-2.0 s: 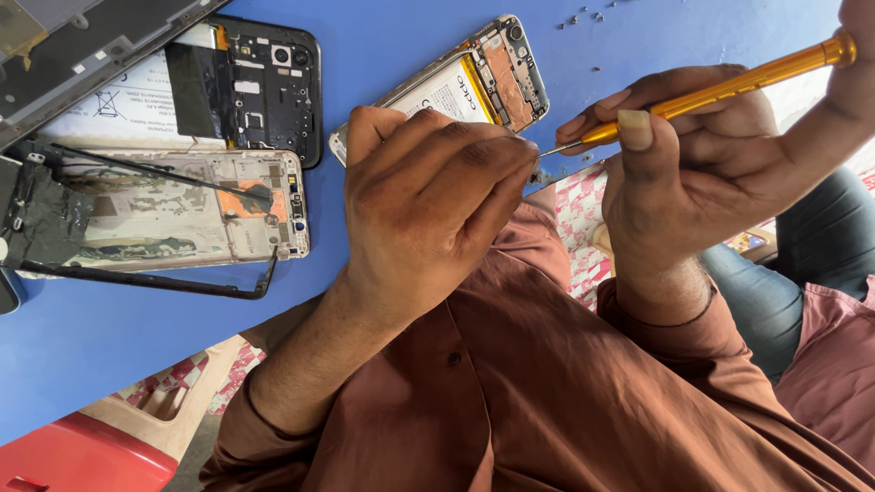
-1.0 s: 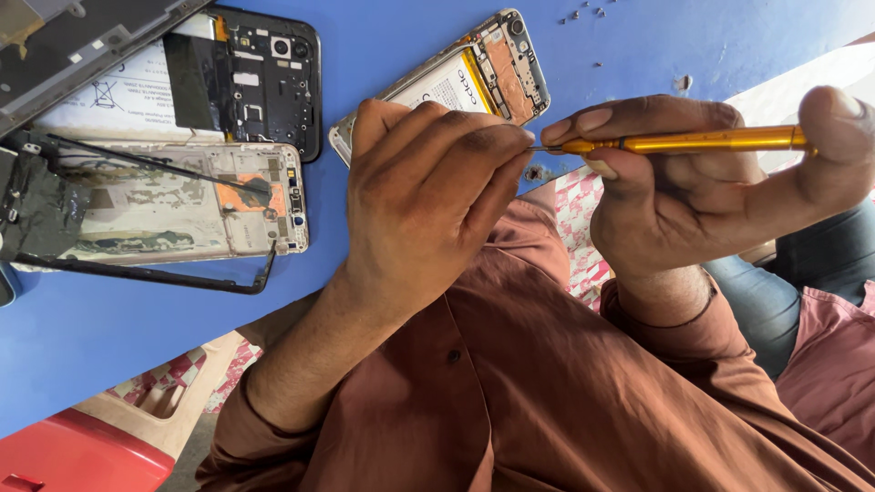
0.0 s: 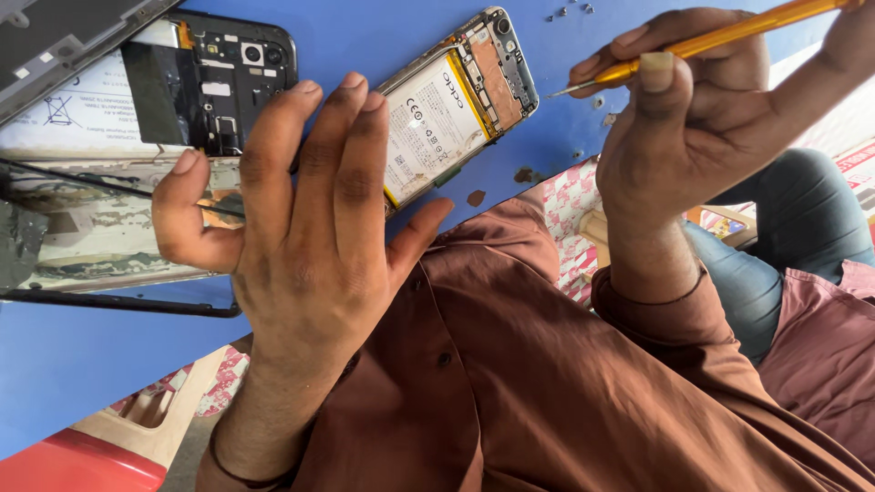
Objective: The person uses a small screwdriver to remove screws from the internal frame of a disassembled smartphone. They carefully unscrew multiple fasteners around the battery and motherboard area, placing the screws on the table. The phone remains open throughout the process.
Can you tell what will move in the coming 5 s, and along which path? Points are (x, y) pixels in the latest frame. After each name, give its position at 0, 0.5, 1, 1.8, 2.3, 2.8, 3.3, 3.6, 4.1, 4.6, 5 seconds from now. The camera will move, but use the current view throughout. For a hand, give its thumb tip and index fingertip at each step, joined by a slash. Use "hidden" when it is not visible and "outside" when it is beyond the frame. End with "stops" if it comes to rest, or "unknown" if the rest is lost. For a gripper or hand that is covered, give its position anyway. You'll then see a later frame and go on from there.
orange precision screwdriver: (704, 42) (672, 57) (674, 35) (662, 16) (640, 23) (619, 36) (587, 51) (589, 17) (601, 17) (602, 27) (605, 25)
tiny metal screw: (547, 97) (532, 90) (525, 77) (519, 62) (514, 62) (507, 60) hidden hidden hidden hidden hidden
left hand: (428, 199)/(355, 123) (417, 204)/(356, 118) (419, 209)/(366, 121) (415, 211)/(367, 121) (415, 207)/(366, 127) (409, 207)/(364, 125) (409, 204)/(364, 127) (406, 203)/(361, 127) (411, 206)/(365, 125) stops
right hand: (663, 59)/(852, 17) (618, 59)/(830, 16) (617, 49)/outside (605, 30)/outside (597, 26)/outside (570, 48)/outside (537, 74)/outside (532, 64)/outside (516, 65)/outside (515, 77)/outside (526, 59)/outside

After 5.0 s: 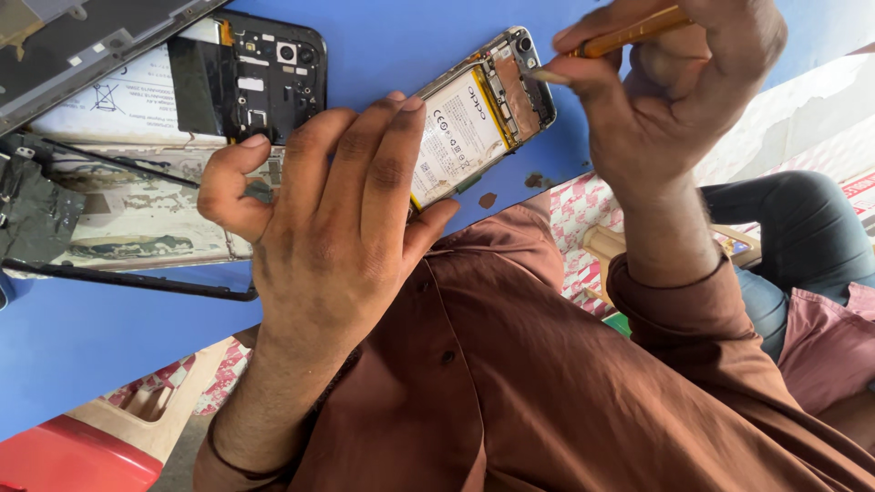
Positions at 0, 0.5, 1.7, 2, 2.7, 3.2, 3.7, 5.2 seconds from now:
orange precision screwdriver: (623, 36) (605, 37) (580, 49) (611, 46) (592, 49) (627, 41) outside outside
left hand: (438, 200)/(399, 122) (440, 193)/(397, 124) (450, 195)/(398, 123) (450, 194)/(398, 121) (456, 191)/(402, 112) (455, 194)/(406, 112) (462, 205)/(401, 116) (474, 186)/(405, 112)
right hand: (548, 67)/outside (538, 59)/outside (567, 35)/outside (573, 45)/outside (582, 40)/outside (605, 31)/outside outside outside

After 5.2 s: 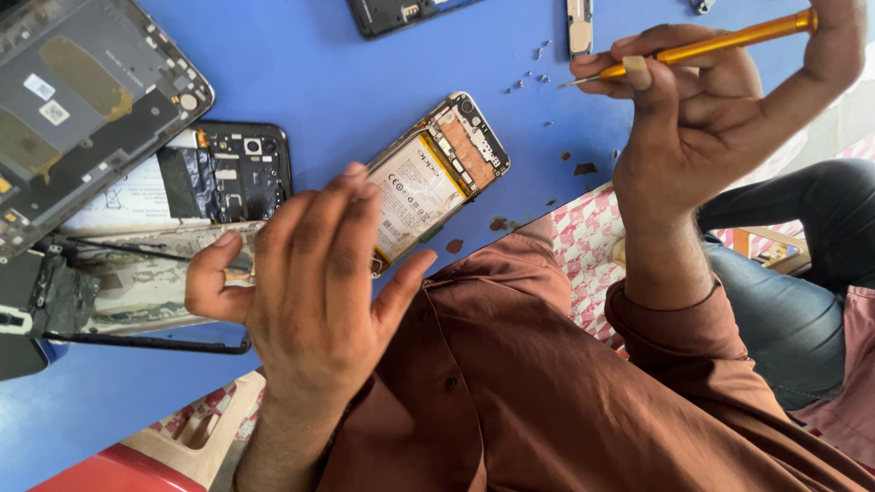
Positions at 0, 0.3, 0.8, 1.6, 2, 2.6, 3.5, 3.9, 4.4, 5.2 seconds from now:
orange precision screwdriver: (697, 49) (651, 104) (609, 122) (609, 148) (609, 159) (593, 191) (617, 143) (613, 139) (646, 109) (624, 127)
tiny metal screw: (559, 86) (510, 152) (471, 204) (461, 211) (458, 209) (471, 199) (485, 188) (497, 177) (511, 164) (507, 153)
left hand: (438, 239)/(368, 182) (472, 213)/(435, 172) (476, 222)/(445, 191) (453, 213)/(441, 194) (455, 212)/(443, 197) (455, 206)/(437, 197) (487, 203)/(463, 192) (496, 204)/(472, 184) (473, 227)/(410, 170) (410, 251)/(359, 178)
right hand: (662, 42)/outside (611, 105)/(673, 75) (572, 146)/(567, 124) (562, 171)/(558, 154) (565, 177)/(563, 147) (538, 179)/(635, 157) (570, 161)/(718, 104) (566, 148)/(722, 82) (600, 117)/(774, 47) (583, 125)/(743, 107)

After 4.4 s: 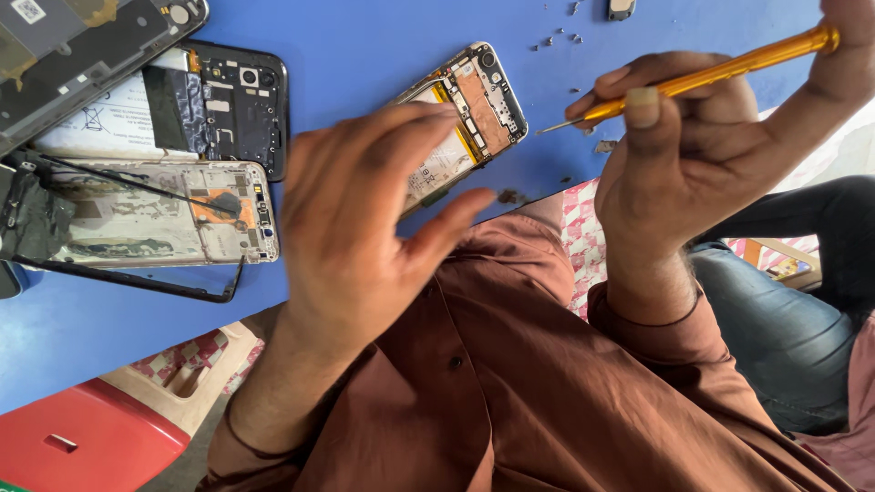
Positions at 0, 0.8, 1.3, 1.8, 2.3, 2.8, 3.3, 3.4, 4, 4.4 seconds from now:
orange precision screwdriver: (694, 81) (668, 100) (661, 92) (656, 90) (647, 98) (644, 102) (585, 129) (552, 133) (577, 106) (570, 110)
tiny metal screw: (539, 133) (535, 121) (526, 117) (524, 117) (521, 118) (520, 116) hidden hidden hidden hidden
left hand: (497, 192)/(440, 117) (424, 216)/(377, 129) (421, 214)/(378, 130) (417, 217)/(375, 132) (417, 220)/(372, 134) (417, 218)/(371, 137) (414, 216)/(369, 136) (411, 216)/(369, 135) (401, 214)/(359, 154) (400, 218)/(352, 152)
right hand: (645, 84)/(847, 21) (622, 96)/(806, 83) (612, 87)/(766, 67) (609, 81)/(797, 56) (594, 92)/(673, 68) (590, 90)/(730, 79) (540, 117)/(653, 97) (529, 130)/(589, 112) (526, 122)/(613, 65) (513, 130)/(638, 71)

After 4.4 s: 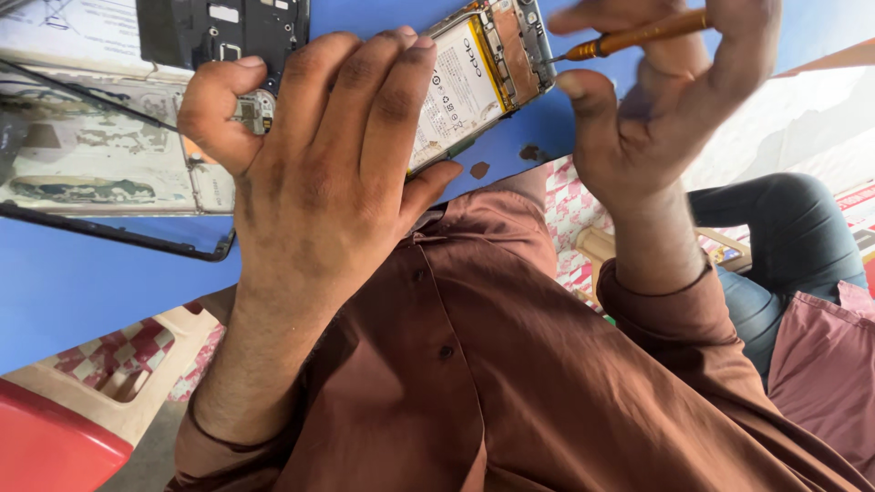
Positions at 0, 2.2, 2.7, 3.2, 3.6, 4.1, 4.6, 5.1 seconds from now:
orange precision screwdriver: (636, 37) hidden hidden hidden outside outside outside outside

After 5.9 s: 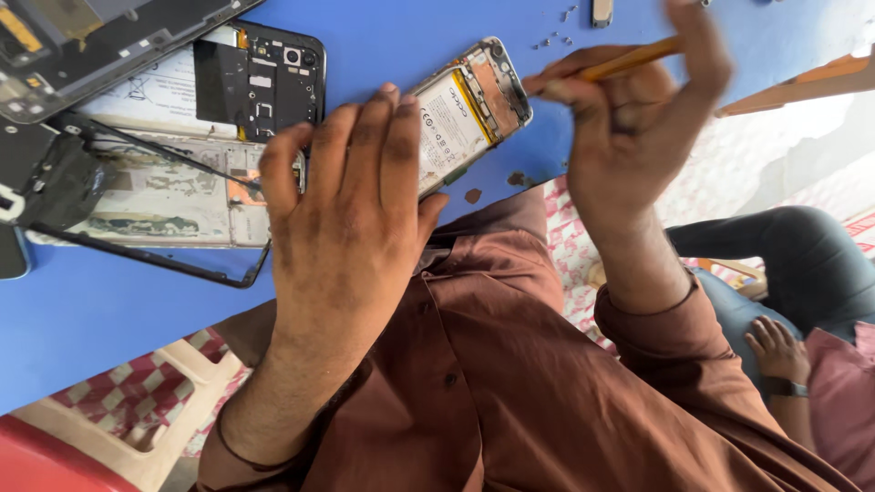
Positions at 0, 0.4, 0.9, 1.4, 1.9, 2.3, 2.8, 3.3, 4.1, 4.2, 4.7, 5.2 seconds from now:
orange precision screwdriver: (618, 64) (749, 117) (643, 151) (631, 99) (682, 68) (688, 62) (698, 62) (707, 64) (697, 69) (691, 86) (617, 132) (615, 135)
opened Oppo phone with yellow-edged battery: (444, 130) (445, 124) (481, 144) (496, 142) (473, 152) (476, 150) (469, 142) stops
tiny metal screw: hidden hidden hidden hidden hidden (585, 78) (585, 78) (585, 78) (580, 79) (570, 103) (488, 173) (484, 175)
left hand: (438, 199)/(402, 106) (428, 198)/(383, 101) (476, 236)/(436, 171) (476, 250)/(486, 198) (489, 274)/(492, 166) (497, 275)/(487, 159) (504, 274)/(477, 157) (511, 272)/(476, 156) (519, 240)/(481, 147) (515, 215)/(487, 144) (504, 180)/(474, 141) (493, 179)/(470, 156)
right hand: (587, 75)/(698, 29) (715, 115)/(844, 101) (611, 140)/(733, 108) (600, 100)/(707, 40) (727, 52)/(844, 26) (674, 61)/(825, 26) (660, 56)/(769, 32) (671, 53)/(791, 29) (671, 61)/(786, 36) (661, 74)/(790, 39) (581, 134)/(637, 95) (573, 133)/(586, 130)

